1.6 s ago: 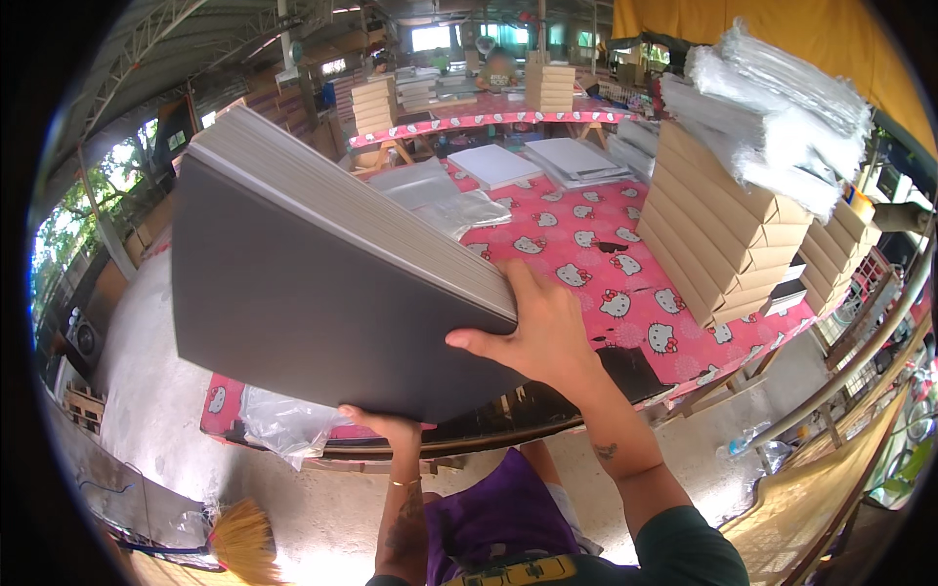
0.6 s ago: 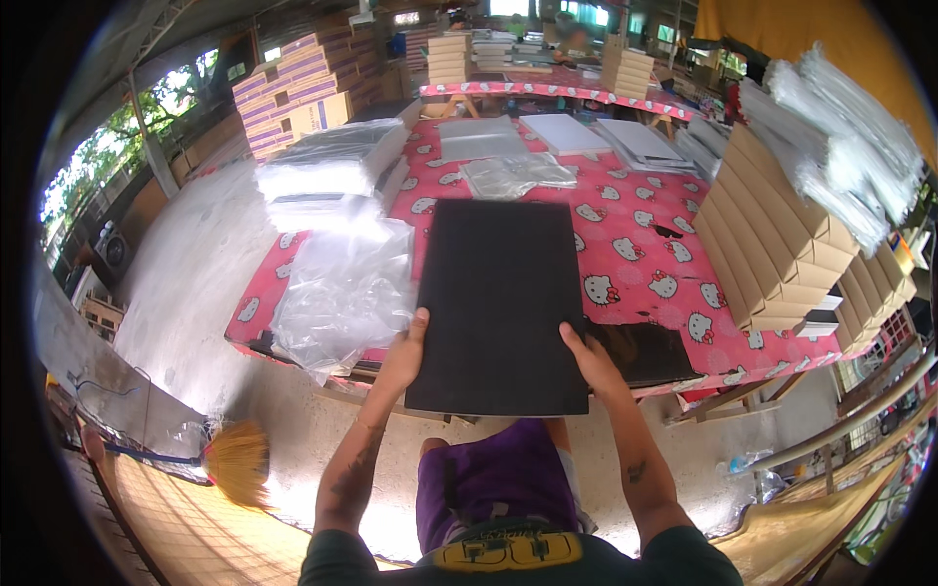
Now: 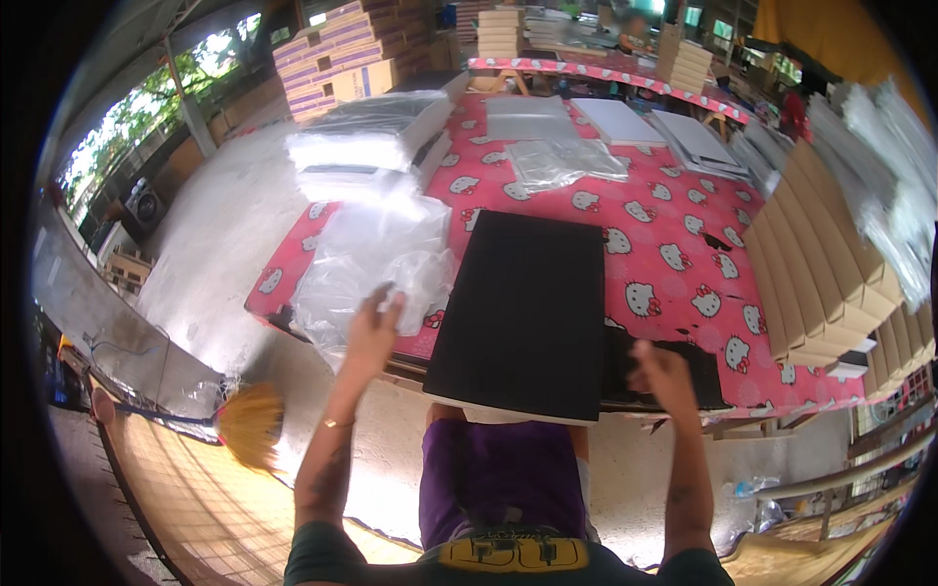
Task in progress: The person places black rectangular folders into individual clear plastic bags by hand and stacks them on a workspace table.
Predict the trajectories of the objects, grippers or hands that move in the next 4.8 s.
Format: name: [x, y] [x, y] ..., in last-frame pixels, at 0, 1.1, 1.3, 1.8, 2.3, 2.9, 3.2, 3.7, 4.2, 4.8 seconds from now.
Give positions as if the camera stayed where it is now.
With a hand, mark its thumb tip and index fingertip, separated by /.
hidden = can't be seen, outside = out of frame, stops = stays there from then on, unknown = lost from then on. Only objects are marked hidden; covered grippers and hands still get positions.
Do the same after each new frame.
clear plastic bag: [374, 278] [392, 264] [382, 255] [501, 343] [564, 313] [545, 357] [517, 352] [536, 395] [501, 336] [486, 429]
left hand: [410, 299]/[407, 297] [387, 293]/[380, 279] [365, 240]/[364, 232] [431, 317]/[427, 302] [428, 256]/[418, 237] [505, 334]/[515, 312] [526, 363]/[518, 340] [455, 399]/[463, 388] [433, 383]/[415, 366] [417, 390]/[449, 405]
right hand: [645, 345]/[636, 364] [636, 371]/[642, 364] [660, 340]/[659, 333] [548, 311]/[543, 317] [657, 288]/[618, 285] [598, 329]/[577, 329] [563, 363]/[551, 350] [628, 394]/[619, 353] [620, 390]/[643, 377] [606, 438]/[595, 431]

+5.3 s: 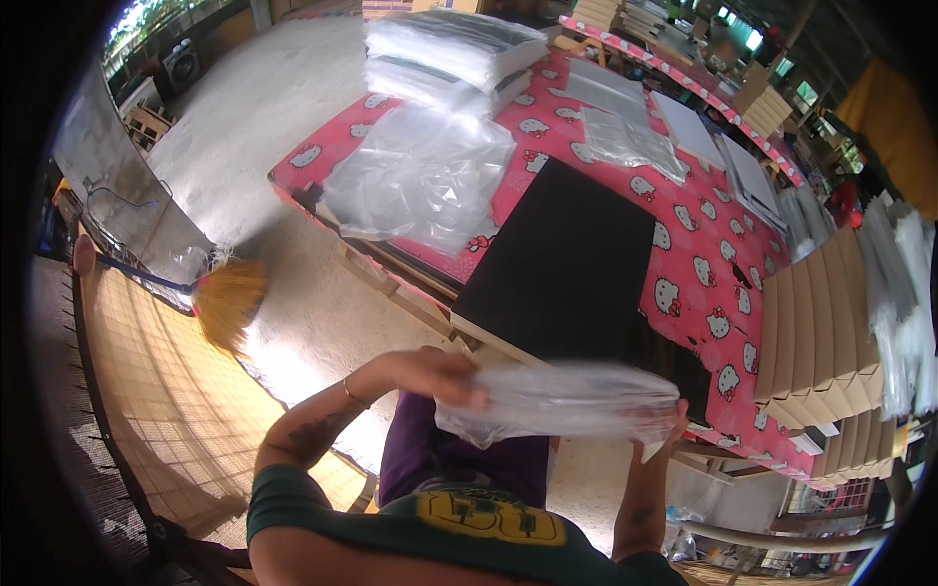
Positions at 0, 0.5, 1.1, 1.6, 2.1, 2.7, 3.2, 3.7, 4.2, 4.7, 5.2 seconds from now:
black and white folder: hidden [565, 269] [573, 288] [643, 150] [612, 190] [716, 268] [716, 317] [722, 325] [724, 321] [739, 328] [739, 328]
clear plastic bag: [560, 403] [528, 392] [553, 383] [657, 138] [617, 191] [716, 268] [716, 317] [722, 325] [727, 324] [739, 328] [739, 328]
clear plastic bag: hidden hidden hidden hidden hidden hidden [427, 167] [450, 176] [472, 180] [592, 258] [592, 266]
left hand: [467, 395]/[466, 395] [447, 360]/[453, 345] [450, 344]/[457, 326] [497, 123]/[510, 104] [497, 227]/[500, 229] [505, 237]/[513, 231] [413, 201]/[411, 198] [424, 208]/[423, 208] [457, 222]/[454, 229] [598, 276]/[585, 273] [591, 302]/[592, 292]
right hand: [661, 416]/[635, 401] [607, 426]/[612, 400] [633, 411]/[647, 389] [741, 250]/[733, 229] [640, 292]/[635, 294] [728, 355]/[722, 355] [732, 394]/[729, 391] [710, 384]/[738, 387] [676, 363]/[686, 355] [626, 300]/[621, 287] [627, 322]/[619, 313]

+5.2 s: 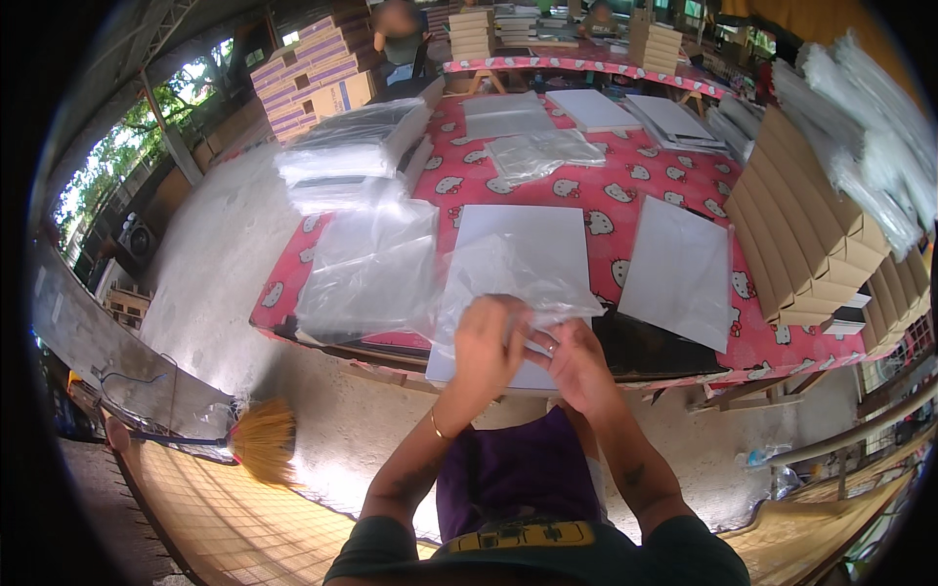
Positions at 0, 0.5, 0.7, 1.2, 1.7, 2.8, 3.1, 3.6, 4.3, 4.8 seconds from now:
black and white folder: hidden hidden hidden hidden [511, 293] [514, 300] [521, 316] [496, 193] [490, 166] [505, 126]
clear plastic bag: [513, 290] [515, 323] [546, 348] [510, 310] [496, 382] [506, 399] [521, 404] [494, 186] [486, 167] [501, 126]
left hand: [528, 321]/[522, 313] [454, 300]/[448, 306] [461, 344]/[468, 343] [445, 331]/[430, 331] [417, 355]/[441, 354] [428, 387]/[428, 360] [430, 399]/[430, 375] [332, 212]/[348, 186] [427, 228]/[428, 221] [439, 189]/[439, 176]
right hand: [569, 323]/[558, 318] [599, 332]/[589, 318] [601, 340]/[593, 301] [609, 340]/[627, 326] [627, 416]/[600, 400] [589, 412]/[600, 374] [616, 402]/[622, 378] [664, 183]/[647, 158] [583, 245]/[579, 243] [599, 247]/[592, 250]

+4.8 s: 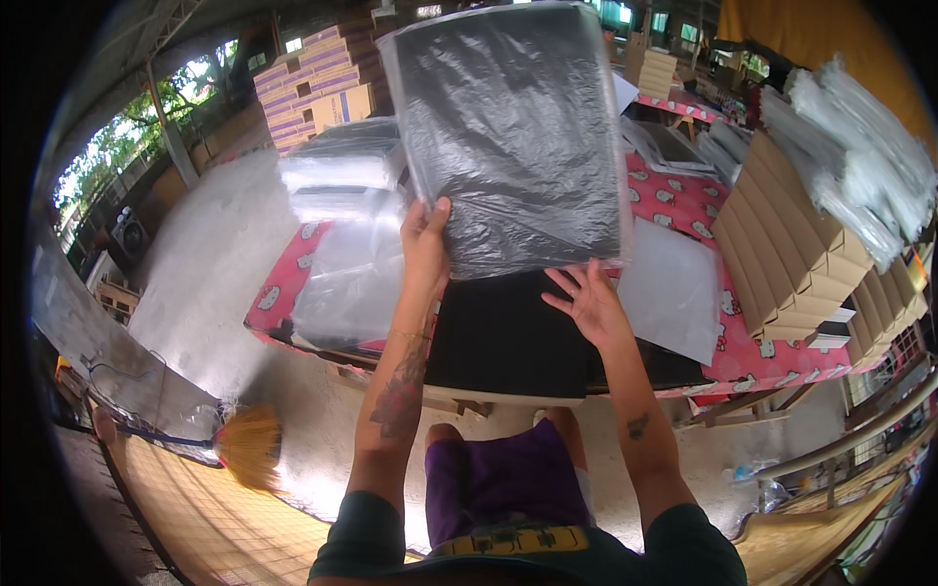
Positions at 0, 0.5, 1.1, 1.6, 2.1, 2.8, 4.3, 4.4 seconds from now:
black and white folder: [513, 146] [639, 214] [678, 293] stops
clear plastic bag: [510, 146] [639, 214] [678, 293] stops
clear plastic bag: hidden hidden [378, 265] [466, 301] [550, 359] [561, 331] [559, 398] [506, 392]
left hand: [448, 202]/[448, 190] [418, 297]/[418, 293] [352, 279]/[356, 282] [494, 331]/[488, 331] [470, 351]/[480, 345] [477, 350]/[462, 319] [474, 409]/[481, 401] [409, 362]/[425, 368]
right hand: [594, 263]/[587, 266] [661, 282]/[660, 289] [698, 349]/[680, 346] [543, 342]/[532, 334] [612, 358]/[598, 330] [651, 357]/[651, 330] [667, 386]/[647, 391] [616, 441]/[598, 434]

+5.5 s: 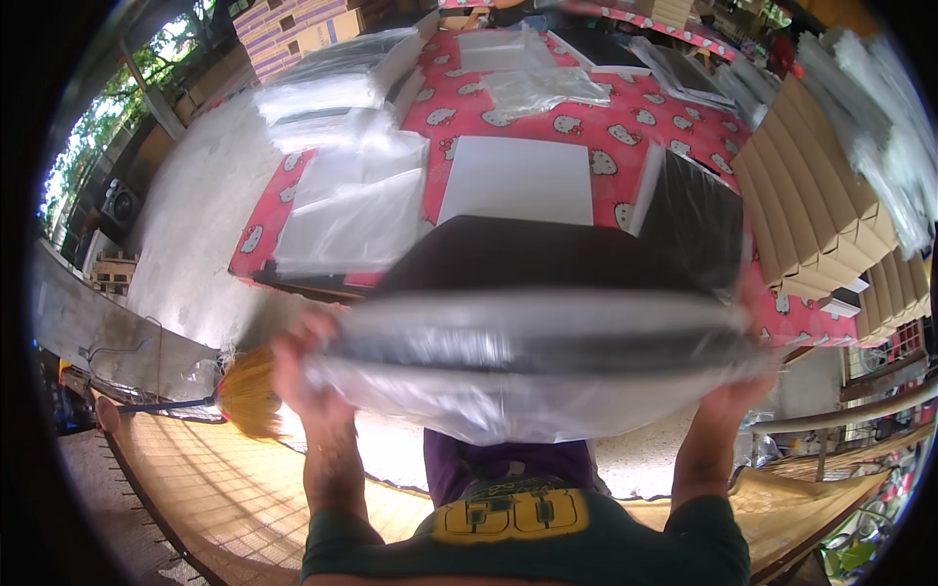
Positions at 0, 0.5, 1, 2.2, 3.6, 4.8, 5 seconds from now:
black and white folder: [531, 293] [551, 105] [564, 106] [702, 222] [690, 228] stops
clear plastic bag: [535, 366] [544, 97] [559, 105] [701, 221] [690, 228] stops
clear plastic bag: hidden hidden hidden [364, 196] [355, 204] [569, 245] [564, 243]
clear plastic bag: hidden hidden hidden hidden hidden [265, 197] [382, 193]
left hand: [295, 334]/[320, 290] [426, 184]/[434, 177] [458, 150]/[462, 137] [387, 232]/[397, 236] [369, 213]/[368, 205] [325, 219]/[320, 211] [426, 238]/[420, 218]
right hand: [757, 345]/[732, 282] [659, 186]/[647, 181] [642, 216]/[630, 208] [744, 294]/[742, 292] [509, 302]/[504, 285] [669, 238]/[666, 226] [622, 256]/[615, 235]

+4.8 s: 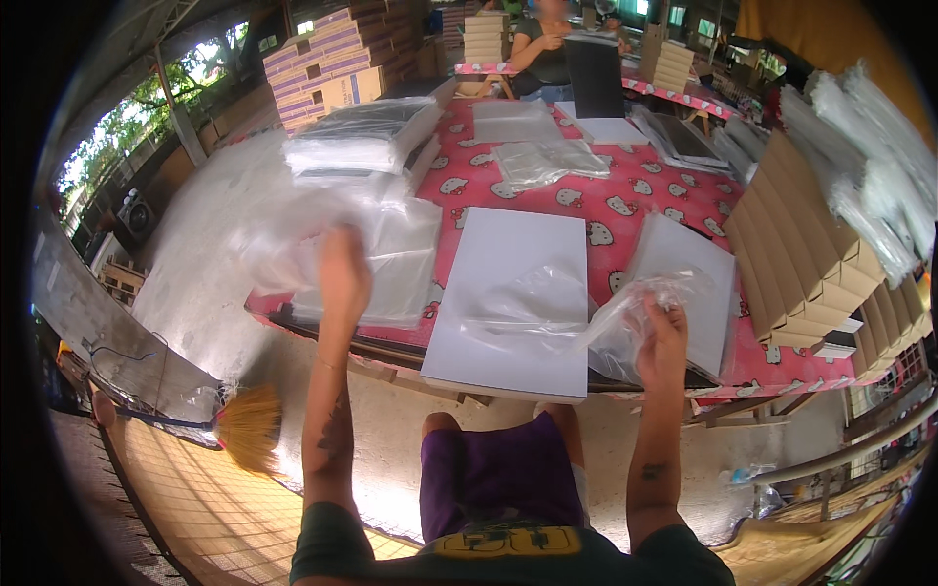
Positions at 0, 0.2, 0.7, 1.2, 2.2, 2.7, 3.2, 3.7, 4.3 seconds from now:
black and white folder: hidden hidden hidden hidden [524, 297] [524, 297] [523, 317] [529, 355] [535, 166]
clear plastic bag: [572, 311] [565, 308] [513, 331] [521, 383] [580, 393] [524, 410] [512, 410] [525, 422] [535, 166]
clear plastic bag: [308, 242] [412, 255] [402, 275] stops
left hand: [359, 270]/[355, 262] [447, 297]/[443, 280] [454, 310]/[457, 313] [504, 367]/[522, 344] [484, 407]/[501, 405] [431, 392]/[449, 370] [433, 380]/[433, 356] [373, 380]/[386, 335] [439, 246]/[446, 244]
right hand: [659, 304]/[658, 293] [615, 320]/[611, 301] [590, 350]/[581, 328] [534, 392]/[544, 380] [669, 365]/[629, 370] [653, 428]/[629, 425] [594, 409]/[599, 391] [679, 389]/[675, 343] [615, 249]/[610, 246]

